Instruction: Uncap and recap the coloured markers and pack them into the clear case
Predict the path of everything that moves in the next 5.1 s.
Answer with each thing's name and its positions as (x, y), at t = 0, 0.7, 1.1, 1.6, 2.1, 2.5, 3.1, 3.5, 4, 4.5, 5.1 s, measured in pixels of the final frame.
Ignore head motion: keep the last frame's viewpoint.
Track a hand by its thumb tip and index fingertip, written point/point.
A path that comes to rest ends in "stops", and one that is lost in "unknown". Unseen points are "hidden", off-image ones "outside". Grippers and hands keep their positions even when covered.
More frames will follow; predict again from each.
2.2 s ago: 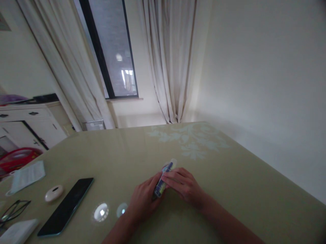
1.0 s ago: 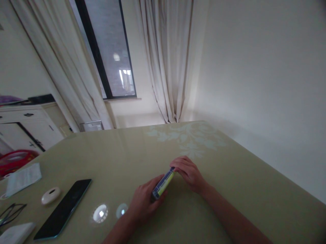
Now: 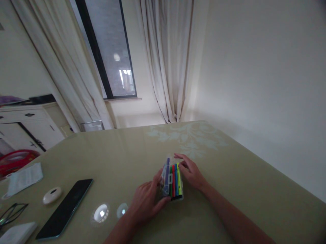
clear plastic marker case: (173, 180) (184, 178) (189, 185) (192, 185) (192, 185) (192, 185) stops
navy marker: hidden (163, 181) (169, 187) (171, 189) (171, 188) (174, 187) (166, 188) (147, 167) (139, 167) (134, 178) (134, 178)
dark green marker: hidden (167, 181) (172, 187) (176, 194) (175, 191) (177, 189) (168, 190) (149, 167) (142, 167) (136, 180) (136, 180)
brown marker: hidden (170, 180) (176, 186) (181, 197) (181, 197) (181, 197) (181, 197) (181, 197) (181, 197) (177, 187) (178, 187)
indigo marker: hidden (174, 180) (180, 186) (184, 198) (184, 198) (184, 198) (184, 198) (184, 198) (184, 198) (181, 190) (182, 187)
magenta marker: hidden (177, 180) (184, 186) hidden hidden hidden hidden (186, 192) stops
pink marker: hidden (181, 180) (189, 191) hidden hidden hidden hidden (189, 190) stops
red marker: (173, 181) (186, 178) hidden hidden hidden hidden (189, 169) (189, 169) hidden hidden hidden
light blue marker: (177, 180) (200, 176) (205, 177) stops
yellow marker: (179, 180) (204, 176) (209, 178) stops
left hand: (168, 197)/(162, 169) (169, 200)/(165, 185) (173, 208)/(172, 193) (174, 210)/(174, 194) (174, 209)/(173, 187) (173, 208)/(172, 190) (170, 196)/(168, 179) (143, 178)/(146, 171) (147, 179)/(149, 172) (172, 207)/(173, 191) (173, 208)/(174, 192)
right hand: (179, 164)/(175, 155) (197, 160)/(190, 157) (181, 167)/(176, 166) (169, 175)/(166, 175) (169, 174)/(165, 173) (170, 169)/(171, 170) (169, 168)/(171, 176) (182, 157)/(178, 162) (173, 167)/(172, 170) (171, 168)/(171, 172) (172, 165)/(174, 168)

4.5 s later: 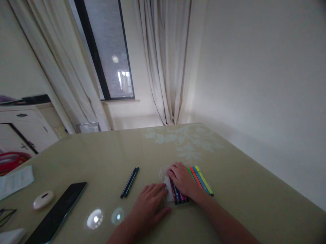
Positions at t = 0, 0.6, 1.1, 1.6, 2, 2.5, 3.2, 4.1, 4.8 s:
brown marker: (173, 189) (174, 189) (169, 188) (148, 171) (146, 175) (140, 179) (132, 184) stops
indigo marker: (177, 192) (178, 189) (173, 190) (149, 173) (147, 177) (140, 171) (135, 184) stops
magenta marker: (181, 196) (181, 196) (181, 196) (181, 196) (181, 196) (181, 196) (179, 189) (180, 188) (161, 178)
pink marker: (183, 191) (183, 191) (183, 191) (183, 191) (183, 191) (183, 191) (183, 193) (184, 191) (162, 179)
left hand: (168, 210)/(169, 194) (169, 211)/(170, 194) (170, 208)/(169, 184) (138, 184)/(147, 170) (142, 182)/(146, 172) (146, 181)/(148, 175) (168, 209)/(169, 192) (168, 210)/(168, 192) (153, 188)/(159, 175)
right hand: (168, 170)/(168, 175) (169, 167)/(170, 170) (172, 163)/(175, 174) (177, 162)/(175, 168) (174, 167)/(175, 174) (173, 167)/(175, 173) (173, 167)/(175, 172) (173, 163)/(180, 172) (169, 167)/(167, 175)

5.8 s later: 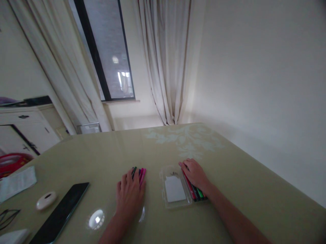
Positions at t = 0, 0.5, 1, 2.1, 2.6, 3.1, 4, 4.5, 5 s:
navy marker: (132, 170) (125, 174) (120, 177) stops
magenta marker: (142, 174) (136, 171) (128, 179) stops
pink marker: (144, 176) (138, 172) (131, 180) stops
red marker: (190, 186) (190, 186) (190, 186) (190, 189) (190, 190) (191, 187) (169, 191) (143, 171) (138, 177)
black marker: (196, 193) (196, 193) (196, 193) (195, 194) (195, 194) (195, 190) (170, 188) (144, 175) (140, 179)
left hand: (141, 179)/(139, 170) (132, 180)/(132, 169) (165, 200)/(168, 185) (171, 211)/(173, 194) (171, 212)/(173, 194) (169, 209)/(172, 193) (166, 197)/(167, 187) (136, 184)/(142, 171) (146, 181)/(148, 173)
right hand: (180, 163)/(183, 170) (179, 163)/(183, 171) (178, 165)/(182, 171) (178, 162)/(183, 170) (178, 163)/(182, 170) (181, 158)/(186, 167) (165, 174)/(169, 186) (187, 158)/(187, 165) (185, 160)/(188, 168)

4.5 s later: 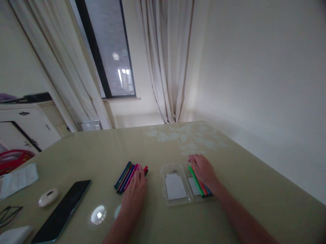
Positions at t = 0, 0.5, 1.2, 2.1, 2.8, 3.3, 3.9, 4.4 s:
clear plastic marker case: (186, 183) (186, 183) (185, 182) (185, 183) (185, 184) (184, 183) (184, 182) (201, 177)
red marker: (145, 169) (140, 175) (128, 187) stops
black marker: (146, 173) (141, 177) (129, 188) stops
bright green marker: (197, 182) (197, 182) (200, 184) (153, 168) (141, 186) (141, 186) (141, 186) (139, 174)
orange marker: (203, 188) (203, 188) (204, 187) (153, 172) (142, 186) (142, 186) (142, 178) (142, 174)
light blue marker: (208, 190) (208, 190) (208, 190) (208, 190) (206, 191) (196, 183) (148, 171) (143, 178)
yellow marker: (211, 187) (211, 187) (211, 187) (211, 187) (211, 192) (200, 187) (150, 175) (143, 181)
left hand: (137, 182)/(144, 169) (148, 179)/(150, 171) (169, 203)/(171, 185) (142, 184)/(152, 168) (171, 203)/(174, 190) (172, 199)/(173, 181) (145, 181)/(147, 169) (143, 177)/(138, 164)
right hand: (189, 157)/(188, 164) (187, 159)/(189, 167) (188, 155)/(196, 164) (189, 154)/(189, 163) (190, 156)/(197, 166) (195, 149)/(200, 163) (179, 170)/(176, 163) (196, 164)/(189, 157)

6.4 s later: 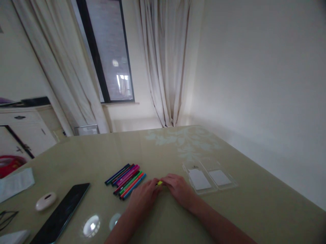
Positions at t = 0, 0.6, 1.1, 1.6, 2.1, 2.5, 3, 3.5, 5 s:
bright green marker: (130, 183) (130, 183) (130, 183) (130, 183) (130, 183) (130, 183) (130, 183) (130, 183) (156, 182)
orange marker: (132, 185) (132, 185) (132, 185) (132, 185) (132, 185) (143, 182) (158, 184) (147, 182) (155, 192)
light blue marker: (134, 186) (134, 186) (142, 179) (160, 184) (153, 185) (157, 195) stops
yellow marker: (159, 183) (161, 200) (157, 205) stops
orange marker cap: hidden hidden hidden hidden hidden hidden hidden (164, 182) (169, 167)
right hand: (164, 182)/(158, 182) (175, 172)/(170, 172) (171, 172)/(167, 170) (160, 186)/(158, 186) (171, 175)/(167, 176) (172, 174)/(169, 176) (161, 186)/(157, 181) (163, 183)/(159, 181) (159, 185)/(157, 183)

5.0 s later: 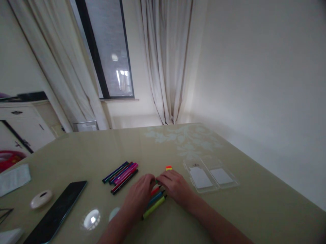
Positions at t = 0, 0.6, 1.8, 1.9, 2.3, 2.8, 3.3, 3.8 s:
red marker: (124, 181) (124, 181) (124, 181) (124, 181) (124, 181) (124, 181) (134, 172) (159, 183)
black marker: (126, 182) (126, 182) (135, 174) (133, 180) (156, 183) (145, 180) (146, 192) hidden
bright green marker: (154, 180) (152, 186) (146, 196) (146, 196) (146, 196) (146, 196) (146, 196) hidden
left hand: (153, 183)/(154, 184) (157, 186)/(149, 189) (133, 176)/(132, 177) (138, 177)/(138, 178) (157, 186)/(158, 188) (149, 183)/(147, 172) (129, 175)/(127, 176) (159, 187)/(159, 188)
right hand: (158, 183)/(155, 181) (158, 185)/(155, 184) (167, 175)/(167, 174) (163, 180)/(162, 174) (160, 186)/(159, 184) (177, 167)/(174, 167) (180, 171)/(177, 170) (162, 185)/(160, 183)

